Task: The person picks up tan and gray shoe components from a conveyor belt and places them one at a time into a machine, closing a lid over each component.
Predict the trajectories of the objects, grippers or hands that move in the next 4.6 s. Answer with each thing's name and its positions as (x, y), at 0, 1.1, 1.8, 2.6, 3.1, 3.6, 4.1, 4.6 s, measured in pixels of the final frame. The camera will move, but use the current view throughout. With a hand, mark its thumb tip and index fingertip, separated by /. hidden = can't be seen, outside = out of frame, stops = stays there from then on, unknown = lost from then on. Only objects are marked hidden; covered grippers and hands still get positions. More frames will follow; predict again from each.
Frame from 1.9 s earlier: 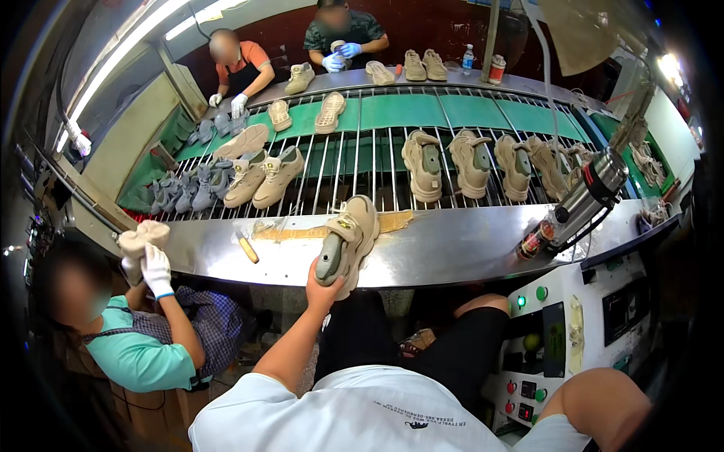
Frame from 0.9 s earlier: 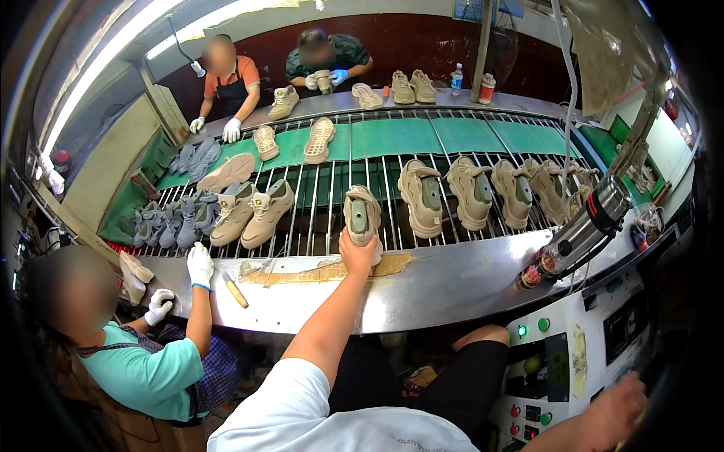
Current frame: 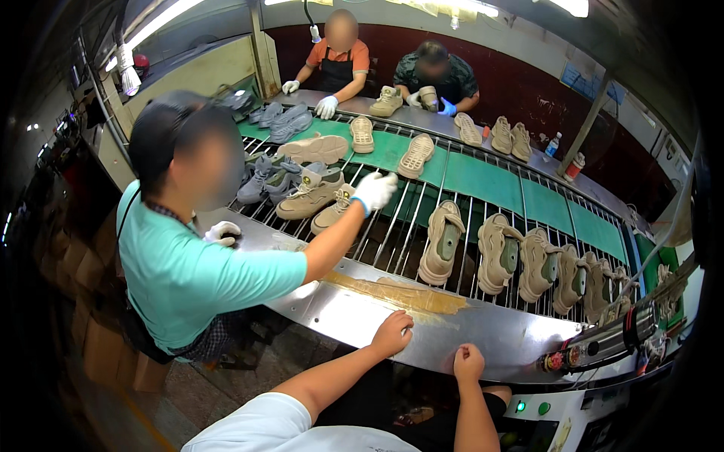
tan sneaker on green last: (429, 98) (429, 98) (429, 98) (429, 98) (429, 98) (429, 98) (429, 98) (494, 191)
left hand: (408, 330)/(410, 326) (403, 330)/(404, 327) (405, 327)/(405, 325) (403, 327)/(403, 324) (401, 327)/(399, 325) (396, 330)/(397, 322) (359, 204)/(359, 200) (482, 209)/(475, 192)
right hand: (462, 353)/(462, 352) (494, 343)/(473, 361) (491, 343)/(474, 359) (490, 343)/(474, 357) (488, 343)/(474, 357) (486, 346)/(476, 355) (465, 348)/(468, 356) (461, 361)/(464, 365)

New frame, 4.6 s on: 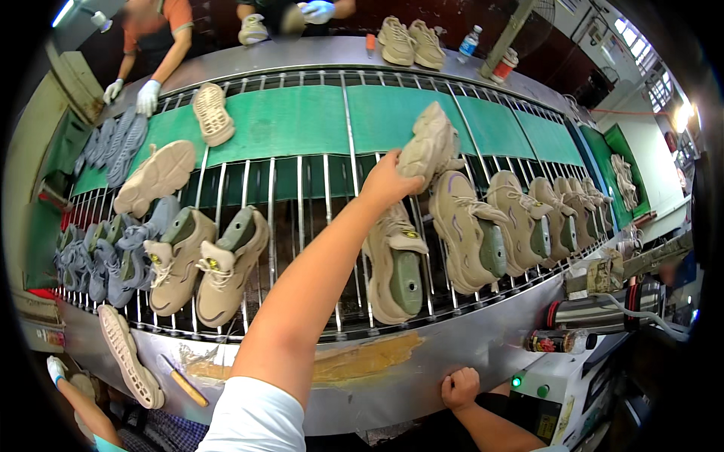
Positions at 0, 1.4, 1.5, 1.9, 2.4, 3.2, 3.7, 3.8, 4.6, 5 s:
tan sneaker on green last: (430, 147) outside outside outside (574, 444) (605, 376) (608, 376) (608, 376) hidden hidden
tan sneaker on green last: hidden (587, 450) (587, 450) (587, 450) (587, 450) (587, 450) (587, 450) (588, 451) outside outside
left hand: (418, 183)/(396, 152) outside/(415, 433) outside/(439, 432) (509, 427)/(508, 418) (462, 367)/(460, 366) (441, 378)/(438, 378) (499, 395)/(497, 381) (521, 398)/(515, 386) (423, 412)/(429, 403) outside/(508, 451)
right hand: (448, 378)/(453, 382) (513, 427)/(506, 424) (522, 434)/(519, 435) outside outside/(569, 438) (613, 368)/(620, 373) (574, 443)/(588, 441) outside unknown

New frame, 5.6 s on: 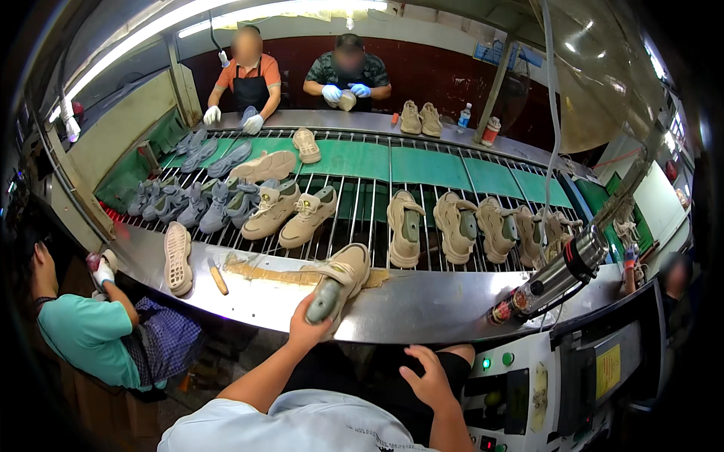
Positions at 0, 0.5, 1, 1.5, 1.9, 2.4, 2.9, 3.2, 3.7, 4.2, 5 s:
tan sneaker on green last: (337, 282) (356, 215) (377, 222) stops
tan sneaker on green last: (264, 167) (264, 167) (264, 167) (264, 173) (273, 158) (312, 289) (535, 440) outside hidden hidden hidden
left hand: (332, 317)/(319, 296) (367, 233)/(351, 219) (279, 179)/(273, 164) (248, 179)/(249, 164) (275, 172)/(283, 149) (279, 294)/(302, 291) (463, 420)/(461, 423) (434, 426)/(436, 423) (444, 423)/(445, 420) outside/(451, 450) unknown
right hand: (403, 370)/(410, 353) (426, 377)/(428, 376) (393, 329)/(393, 325) (393, 322)/(395, 321) (393, 328)/(393, 326) (370, 328)/(373, 316) outside/(529, 417) unknown

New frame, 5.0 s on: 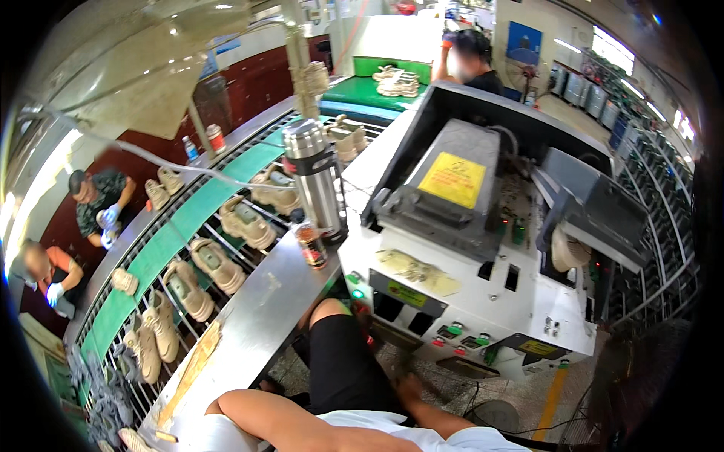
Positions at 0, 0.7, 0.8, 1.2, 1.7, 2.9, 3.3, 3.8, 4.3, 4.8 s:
left hand: outside outside outside outside outside outside outside outside (308, 410)/(289, 395) (311, 417)/(292, 402)

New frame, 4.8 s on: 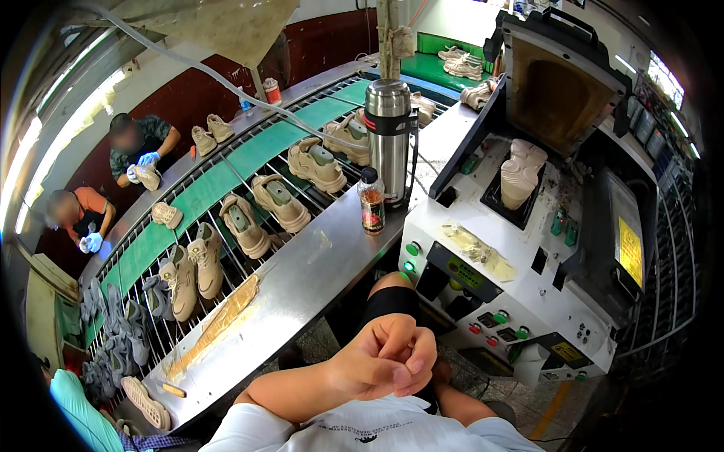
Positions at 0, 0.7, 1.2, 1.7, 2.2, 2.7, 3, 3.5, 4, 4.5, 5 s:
left hand: (401, 380)/(375, 362) outside outside outside outside outside outside outside outside outside outside

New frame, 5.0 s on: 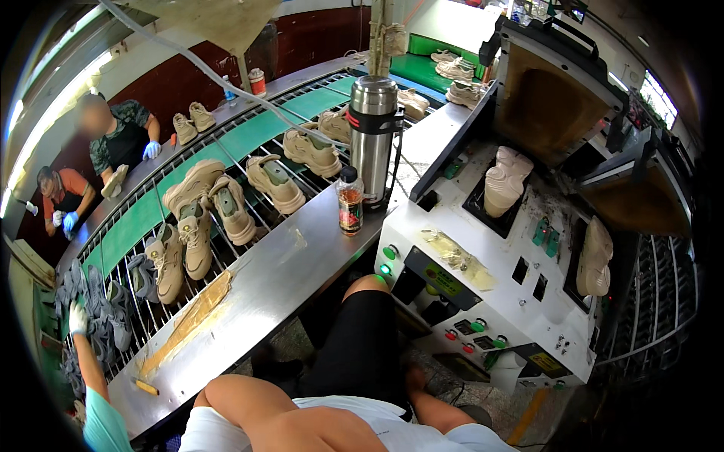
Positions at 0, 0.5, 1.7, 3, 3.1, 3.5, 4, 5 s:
tan sneaker on green last: (506, 181) (506, 181) (506, 181) (506, 181) (506, 181) (509, 174) (519, 175) (204, 287)
left hand: outside outside outside outside (322, 379)/(297, 371) (243, 324)/(240, 327) (252, 324)/(249, 329) (225, 313)/(196, 307)
right hand: (404, 370)/(404, 368) (404, 369)/(406, 368) (407, 368)/(407, 367) (399, 366)/(400, 364) (403, 361)/(404, 358) (495, 190)/(515, 172) (506, 182)/(534, 180) (293, 303)/(290, 290)

